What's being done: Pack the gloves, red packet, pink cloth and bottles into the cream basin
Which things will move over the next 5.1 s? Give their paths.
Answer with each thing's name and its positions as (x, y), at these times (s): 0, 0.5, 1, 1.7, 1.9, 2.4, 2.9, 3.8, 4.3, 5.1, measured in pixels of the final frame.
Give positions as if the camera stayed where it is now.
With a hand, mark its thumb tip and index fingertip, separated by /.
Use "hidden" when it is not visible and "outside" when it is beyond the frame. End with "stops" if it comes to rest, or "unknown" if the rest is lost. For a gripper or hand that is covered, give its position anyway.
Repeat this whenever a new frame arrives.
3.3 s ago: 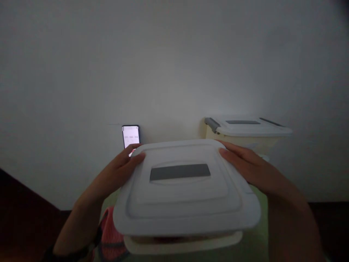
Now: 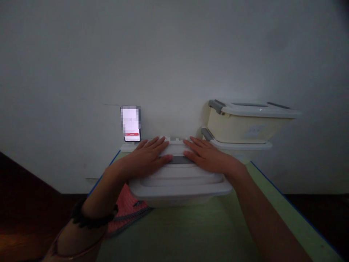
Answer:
left hand: (169, 159)/(168, 144) (148, 148)/(151, 147) (137, 156)/(147, 150) (145, 154)/(147, 147) (149, 148)/(148, 141) (169, 151)/(164, 140) stops
right hand: (185, 155)/(184, 142) (184, 164)/(183, 143) unknown

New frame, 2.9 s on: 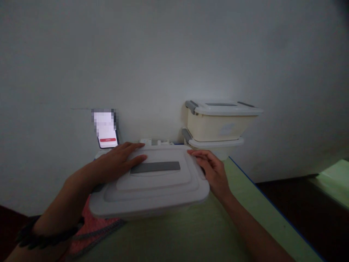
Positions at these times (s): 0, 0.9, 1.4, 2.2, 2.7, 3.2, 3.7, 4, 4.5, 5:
left hand: (145, 156)/(143, 145) (144, 156)/(142, 145) (144, 156)/(141, 145) (143, 156)/(141, 145) (143, 157)/(143, 146) (149, 168)/(152, 164) (148, 167)/(151, 161) (148, 167)/(152, 162) (149, 167)/(154, 164) (129, 159)/(130, 150)
right hand: (198, 158)/(194, 155) (196, 156)/(189, 158) (194, 155)/(188, 159) (194, 155)/(191, 153) (192, 156)/(188, 158) stops

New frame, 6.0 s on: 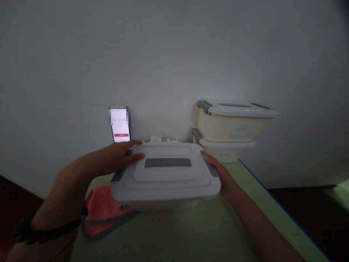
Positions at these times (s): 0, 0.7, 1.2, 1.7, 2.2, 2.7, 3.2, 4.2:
white lid with grey handle: (168, 169) (186, 169) (188, 172) (189, 174) (196, 183) (216, 174) (222, 171) (224, 183)
cream plastic box with grey latches: (168, 206) (188, 208) (190, 210) (190, 212) (200, 229) (230, 215) (244, 208) (245, 210)
cream lidded box with grey latches: (224, 151) (224, 151) (224, 151) (224, 151) (224, 151) (224, 151) (224, 151) (227, 143)
white lid with grey handle: (236, 108) (236, 108) (236, 108) (236, 108) (236, 108) (236, 108) (236, 108) (237, 101)
left hand: (144, 153)/(143, 144) (147, 158)/(150, 144) (151, 165)/(157, 151) (151, 164)/(157, 150) (146, 188)/(162, 150) (186, 184)/(186, 147) (215, 162)/(206, 147) (214, 118)/(212, 121)
right hand: (202, 157)/(197, 155) (221, 151)/(213, 144) (216, 153)/(211, 152) (218, 153)/(212, 155) (226, 160)/(225, 162) (253, 154)/(248, 154) (268, 167)/(261, 156) (257, 130)/(245, 128)

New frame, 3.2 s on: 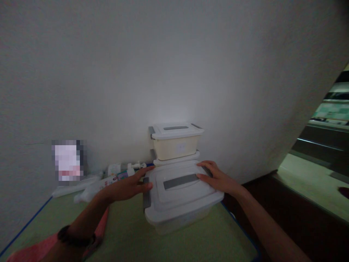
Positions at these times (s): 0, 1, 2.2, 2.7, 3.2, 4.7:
white lid with grey handle: (182, 186) (184, 197) (184, 197) (184, 188) (180, 167) (176, 158)
cream plastic box with grey latches: (184, 219) (185, 221) (185, 221) (181, 202) (179, 177) (176, 172)
cream lidded box with grey latches: (176, 159) (175, 160) (185, 187) (185, 169) (180, 150) (173, 145)
cream plastic box with grey latches: (176, 148) (175, 144) (191, 139) (189, 131) (180, 122) (178, 119)
white lid with grey handle: (176, 130) (176, 127) (192, 107) (190, 105) (180, 103) (178, 101)
left hand: (153, 184)/(155, 169) (158, 143)/(163, 143) unknown
right hand: (198, 176)/(197, 168) (191, 147)/(188, 146) (223, 151)/(214, 143) (217, 157)/(203, 159) (196, 146)/(197, 143) (212, 103)/(198, 106)

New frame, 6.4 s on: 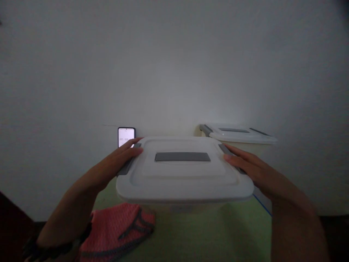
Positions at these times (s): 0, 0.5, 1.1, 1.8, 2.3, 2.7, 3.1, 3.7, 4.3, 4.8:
cream plastic box with grey latches: (184, 207) (178, 223) (177, 228) (176, 227) (176, 227) (177, 228) (177, 229) (177, 230) (175, 229) (161, 247)
white lid with grey handle: (183, 163) (179, 178) (179, 182) (178, 184) (178, 185) (178, 186) (178, 186) (178, 186) (176, 186) (165, 197)
left hand: (145, 148)/(148, 141) (147, 155)/(151, 157) (149, 159)/(150, 170) unknown

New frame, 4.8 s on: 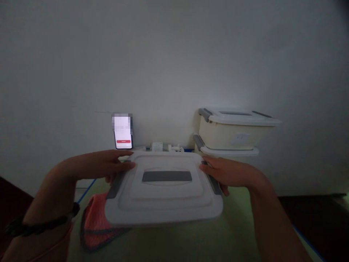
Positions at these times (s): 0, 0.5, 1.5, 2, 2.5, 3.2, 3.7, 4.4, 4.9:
cream plastic box with grey latches: (165, 226) (166, 223) (169, 232) (163, 235) stops
left hand: (137, 163)/(135, 155) (134, 166)/(139, 148) unknown
right hand: (200, 167)/(202, 174) (200, 166)/(194, 159) (201, 171)/(194, 167) (200, 173)/(193, 168) (203, 169)/(195, 171) (178, 183)/(172, 171) (161, 191)/(172, 178) (172, 187)/(177, 174) (169, 187)/(164, 175)

